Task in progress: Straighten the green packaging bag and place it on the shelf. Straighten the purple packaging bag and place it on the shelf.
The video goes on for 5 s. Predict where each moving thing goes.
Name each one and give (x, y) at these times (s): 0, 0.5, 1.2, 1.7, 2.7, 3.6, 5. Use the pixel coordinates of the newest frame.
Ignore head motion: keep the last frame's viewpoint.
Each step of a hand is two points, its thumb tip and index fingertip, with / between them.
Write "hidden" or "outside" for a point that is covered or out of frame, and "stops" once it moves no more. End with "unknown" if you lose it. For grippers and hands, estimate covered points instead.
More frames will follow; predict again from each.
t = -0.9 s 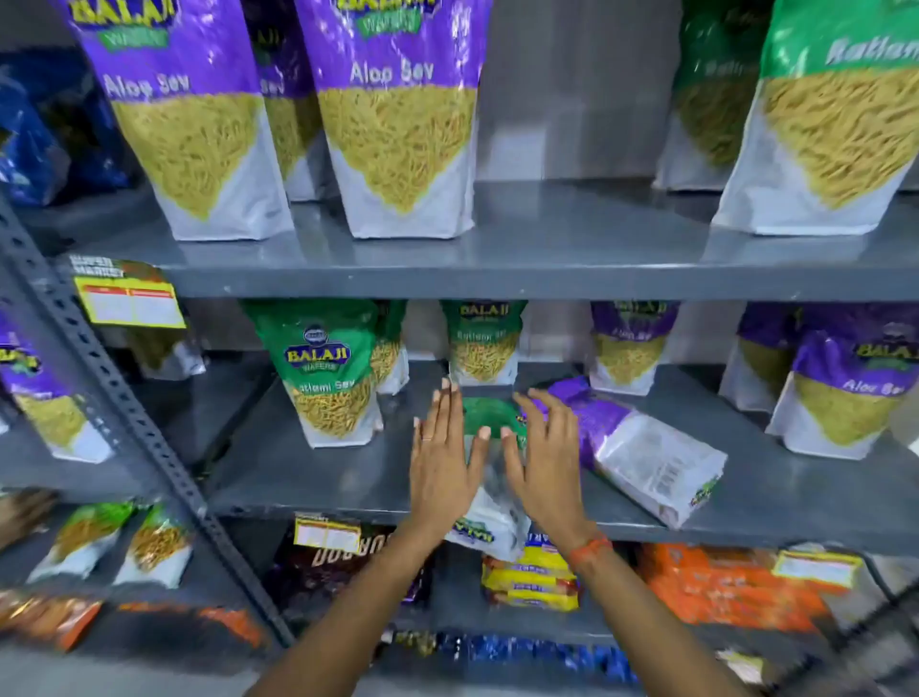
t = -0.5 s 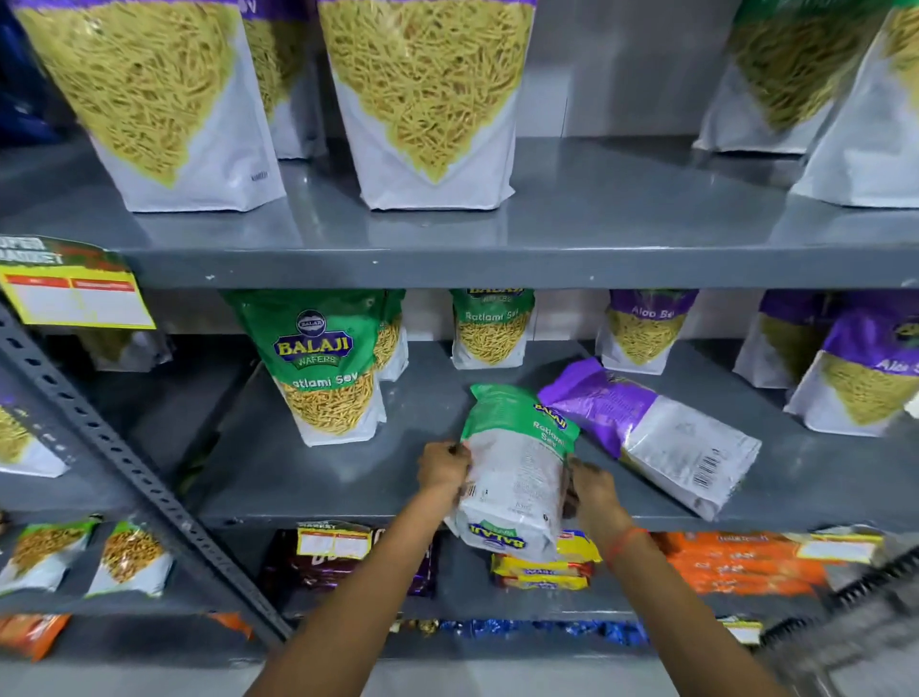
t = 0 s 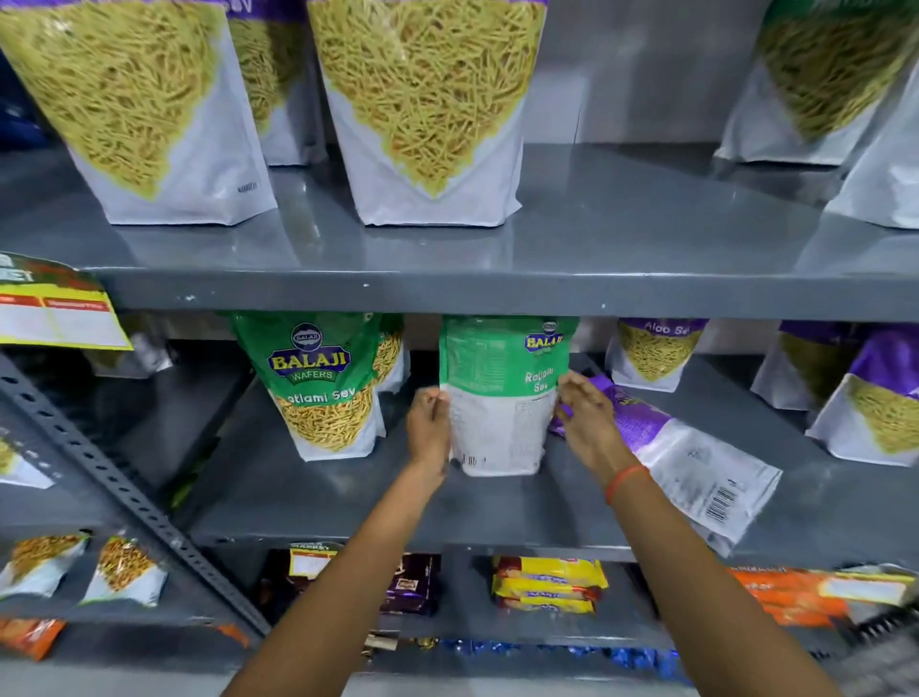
purple Balaji Aloo Sev bag: (678, 457) (678, 457) (678, 457) (678, 457) (677, 426) (700, 389) (742, 381)
purple Balaji Aloo Sev bag: (879, 398) (879, 398) (879, 398) (879, 398) (879, 398) (879, 398) (891, 383)
left hand: (443, 401)/(449, 399) (516, 442)/(496, 429) (487, 424)/(479, 414) (472, 410)/(444, 382) (660, 447)/(666, 440) (745, 448)/(667, 415) (882, 457)/(843, 409)
right hand: (558, 392)/(562, 381) (553, 434)/(546, 413) (535, 417)/(539, 378) (547, 418)/(577, 382) (746, 440)/(724, 436) (697, 485)/(706, 454) outside

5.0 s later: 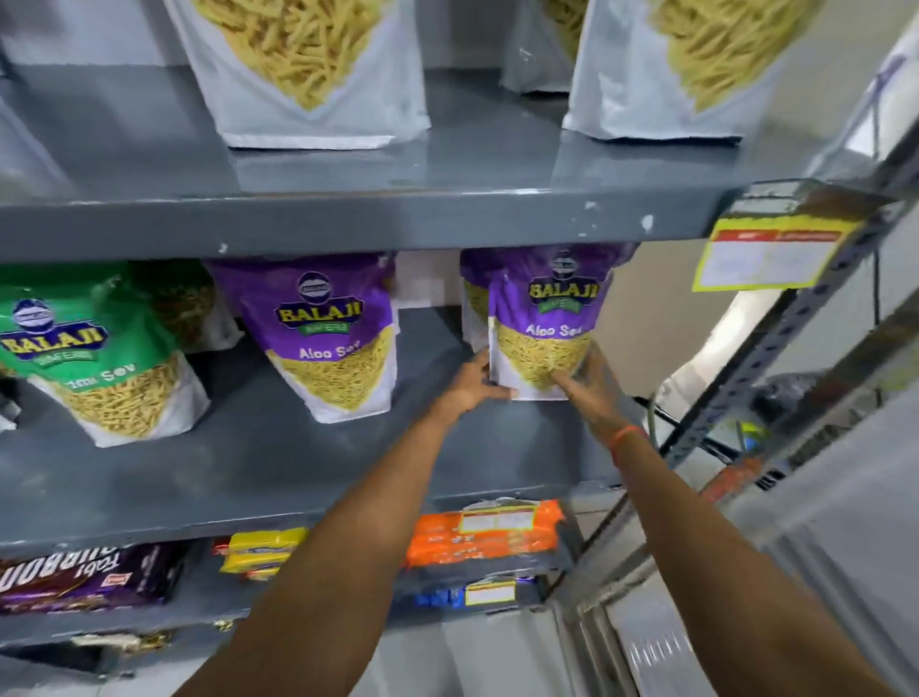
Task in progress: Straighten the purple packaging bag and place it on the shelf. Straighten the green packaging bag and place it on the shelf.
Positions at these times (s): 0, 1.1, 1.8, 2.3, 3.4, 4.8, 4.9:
purple Balaji Aloo Sev bag: (319, 335) (319, 335) (322, 334) (378, 377) (360, 412) stops
purple Balaji Aloo Sev bag: (547, 320) (574, 370) (624, 397) stops
left hand: (512, 394)/(499, 350) (535, 466)/(525, 442) (322, 396)/(273, 355) (343, 473)/(332, 434) (21, 405)/outside outside outside
right hand: (547, 378)/(569, 342) (576, 462)/(604, 418) (340, 391)/(393, 338) (378, 469)/(413, 425) (108, 413)/(159, 356) outside outside

